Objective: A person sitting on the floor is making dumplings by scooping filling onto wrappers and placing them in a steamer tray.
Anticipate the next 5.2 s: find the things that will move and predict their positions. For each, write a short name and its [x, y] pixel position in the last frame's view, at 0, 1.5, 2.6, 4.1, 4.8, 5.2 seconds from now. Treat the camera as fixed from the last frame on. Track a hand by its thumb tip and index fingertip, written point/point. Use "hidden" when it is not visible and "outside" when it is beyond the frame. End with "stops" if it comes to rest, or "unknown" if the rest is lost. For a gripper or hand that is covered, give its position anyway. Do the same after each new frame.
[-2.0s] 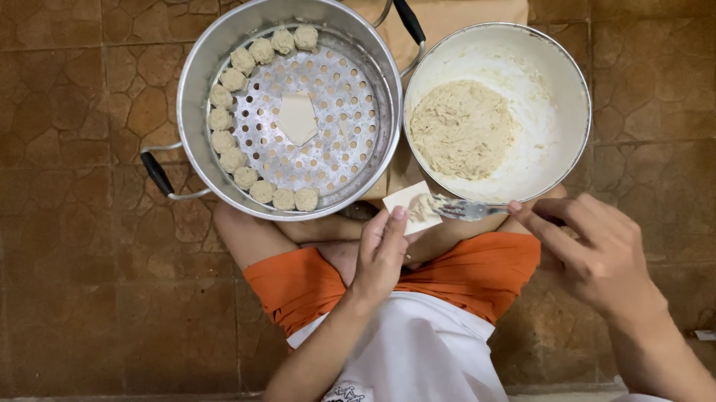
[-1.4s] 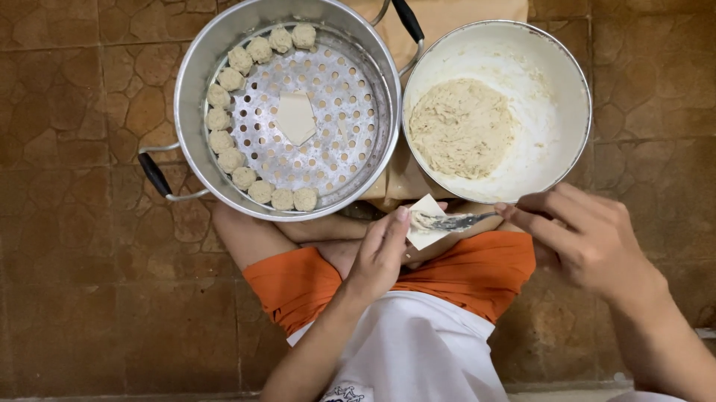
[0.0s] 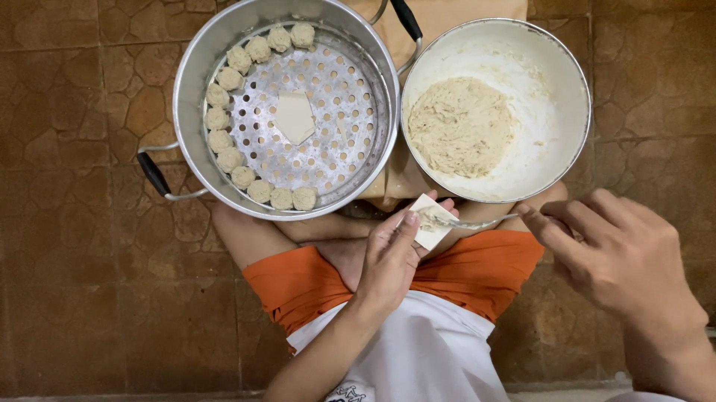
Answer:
left hand: [413, 213]/[435, 193] [412, 224]/[440, 214] [412, 224]/[417, 250] [415, 217]/[438, 201] [414, 217]/[450, 216] [404, 218]/[447, 219]
right hand: [573, 219]/[527, 211] [514, 213]/[509, 211] [513, 205]/[533, 227] [519, 210]/[508, 203] [518, 207]/[508, 212] [539, 218]/[491, 205]

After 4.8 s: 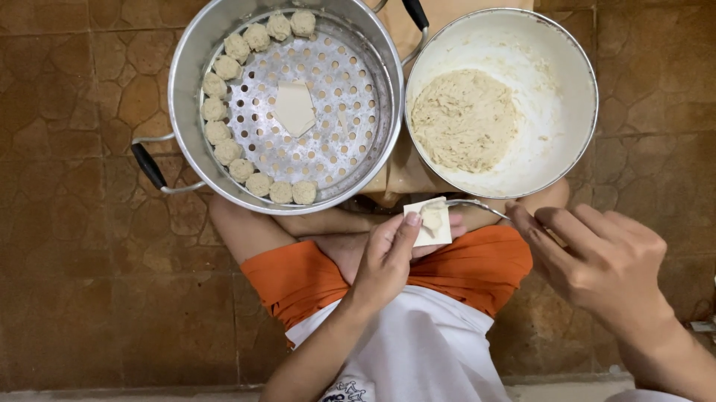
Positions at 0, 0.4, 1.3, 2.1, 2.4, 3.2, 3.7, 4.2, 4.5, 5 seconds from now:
metal fork: [498, 212] [492, 217] [491, 219] [510, 219] [503, 214] [506, 216] [519, 224] [522, 133] [496, 119] [493, 119]
square white dumpling wrapper with filling: [427, 221] [425, 227] [421, 217] [425, 218] [429, 216] [424, 225] [413, 214] [408, 213] [406, 211] [401, 206]
left hand: [418, 213]/[453, 212] [408, 214]/[450, 216] [408, 217]/[432, 208] [412, 215]/[437, 200] [422, 223]/[447, 214] [408, 219]/[435, 204] [395, 212]/[426, 195] [392, 210]/[422, 192] [389, 210]/[416, 187] [385, 206]/[410, 182]
right hand: [524, 203]/[513, 209] [544, 215]/[496, 202] [554, 206]/[507, 204] [533, 209]/[536, 224] [524, 210]/[520, 215] [566, 217]/[517, 200] [575, 219]/[538, 212] [557, 143]/[551, 159] [512, 131]/[515, 138] [500, 127]/[507, 131]

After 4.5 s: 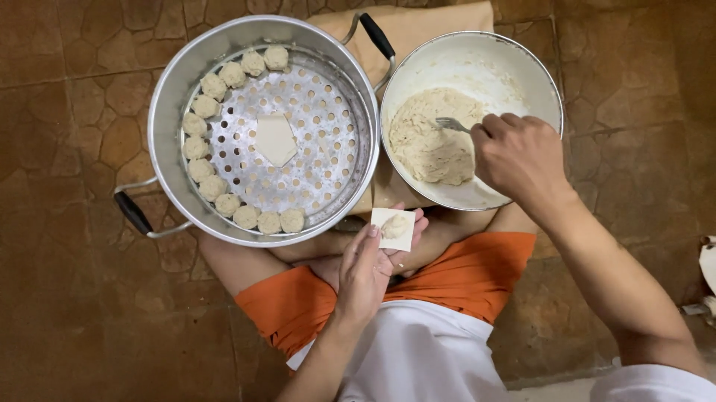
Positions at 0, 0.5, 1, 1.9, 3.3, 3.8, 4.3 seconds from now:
metal fork: [469, 131] [466, 131] [473, 139] [467, 201] [448, 222] [467, 225] [457, 226]
square white dumpling wrapper with filling: [392, 229] [386, 224] [385, 222] [390, 224] [384, 237] [376, 238] [386, 231]
left hand: [375, 230]/[399, 204] [370, 226]/[392, 200] [372, 222]/[394, 201] [378, 222]/[399, 203] [367, 235]/[393, 209] [356, 237]/[383, 209] [372, 239]/[391, 215]
right hand: [485, 141]/[489, 147] [474, 137]/[481, 141] [483, 137]/[484, 138] [480, 196]/[479, 202] [514, 221]/[457, 209] [496, 219]/[478, 208] [508, 211]/[467, 211]

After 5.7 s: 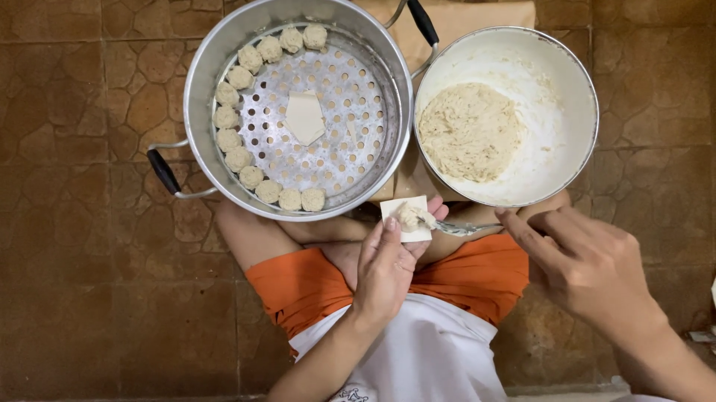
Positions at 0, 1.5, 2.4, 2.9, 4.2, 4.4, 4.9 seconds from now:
metal fork: [490, 226] [491, 220] [491, 228] [498, 221] [500, 232] [500, 229] [511, 225]
right hand: [547, 225]/[504, 212] [558, 227]/[503, 207] [558, 215]/[506, 211] [535, 211]/[511, 204] [538, 225]/[526, 226] [558, 222]/[525, 219] [533, 220]/[525, 221]

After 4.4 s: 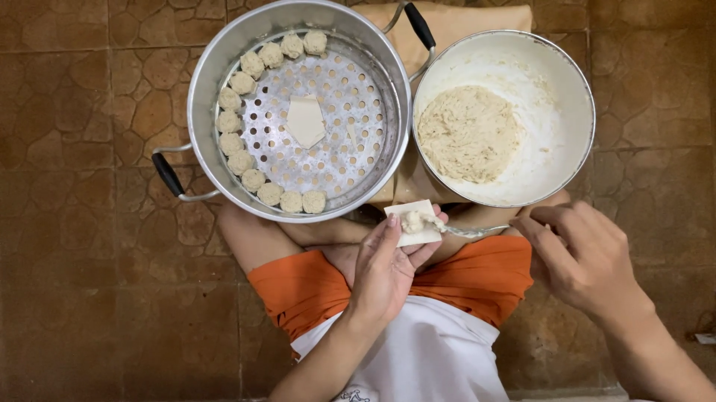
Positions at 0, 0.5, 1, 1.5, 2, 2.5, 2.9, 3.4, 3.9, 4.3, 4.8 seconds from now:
metal fork: [498, 229] [509, 225] [494, 223] [477, 228] [517, 189] [485, 137] [472, 138] [473, 141] [475, 143] [496, 143] [470, 201]
square white dumpling wrapper with filling: [413, 222] [405, 217] [412, 219] [411, 226] [405, 225] [404, 216] [402, 208] [403, 209] [395, 208] [395, 211] [402, 216]
left hand: [395, 218]/[424, 208] [390, 211]/[416, 202] [396, 215]/[424, 198] [394, 218]/[420, 197] [387, 217]/[412, 197] [390, 212]/[405, 186] [389, 208]/[403, 182] [391, 209]/[407, 183] [383, 205]/[399, 182] [383, 204]/[399, 184] [386, 209]/[408, 187]
right hand: [554, 222]/[522, 219] [531, 220]/[523, 221] [522, 217]/[505, 213] [519, 229]/[494, 224] [553, 200]/[535, 204] [508, 152]/[507, 152] [490, 145]/[497, 151] [483, 146]/[489, 162] [485, 147]/[487, 155] [505, 144]/[503, 149] [524, 202]/[484, 198]

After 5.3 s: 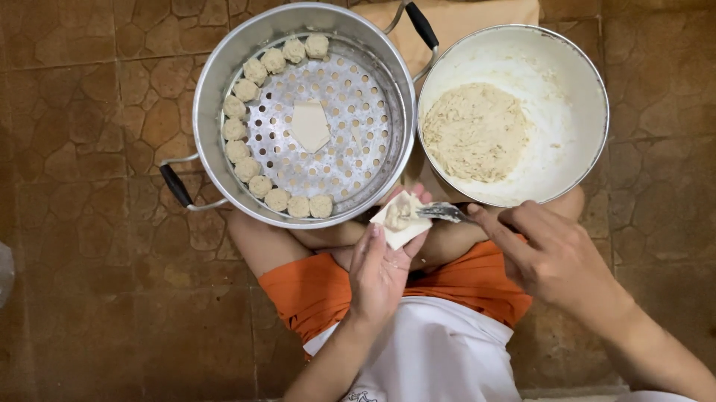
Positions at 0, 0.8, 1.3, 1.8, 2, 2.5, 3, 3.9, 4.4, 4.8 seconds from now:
metal fork: [468, 217] [487, 224] [495, 228] [494, 225] [492, 222] [486, 230] [509, 231] [519, 226] [494, 225] [502, 227]
square white dumpling wrapper with filling: [401, 219] [409, 223] [418, 223] [410, 224] [416, 223] [414, 219] [416, 228] [424, 227] stops
left hand: [381, 225]/[403, 190] [393, 229]/[422, 208] [401, 226]/[431, 211] [392, 227]/[418, 208] [406, 233]/[432, 216] [406, 233]/[425, 210] [400, 240]/[422, 226] [409, 237]/[434, 232] [410, 232]/[441, 219] [407, 236]/[442, 224]
right hand: [516, 225]/[474, 207] [524, 206]/[514, 218] [505, 231]/[507, 207] [511, 225]/[523, 227] [521, 218]/[525, 229] [534, 262]/[506, 236] [538, 227]/[527, 221] [533, 225]/[534, 209] [552, 240]/[511, 219] [561, 234]/[521, 222]

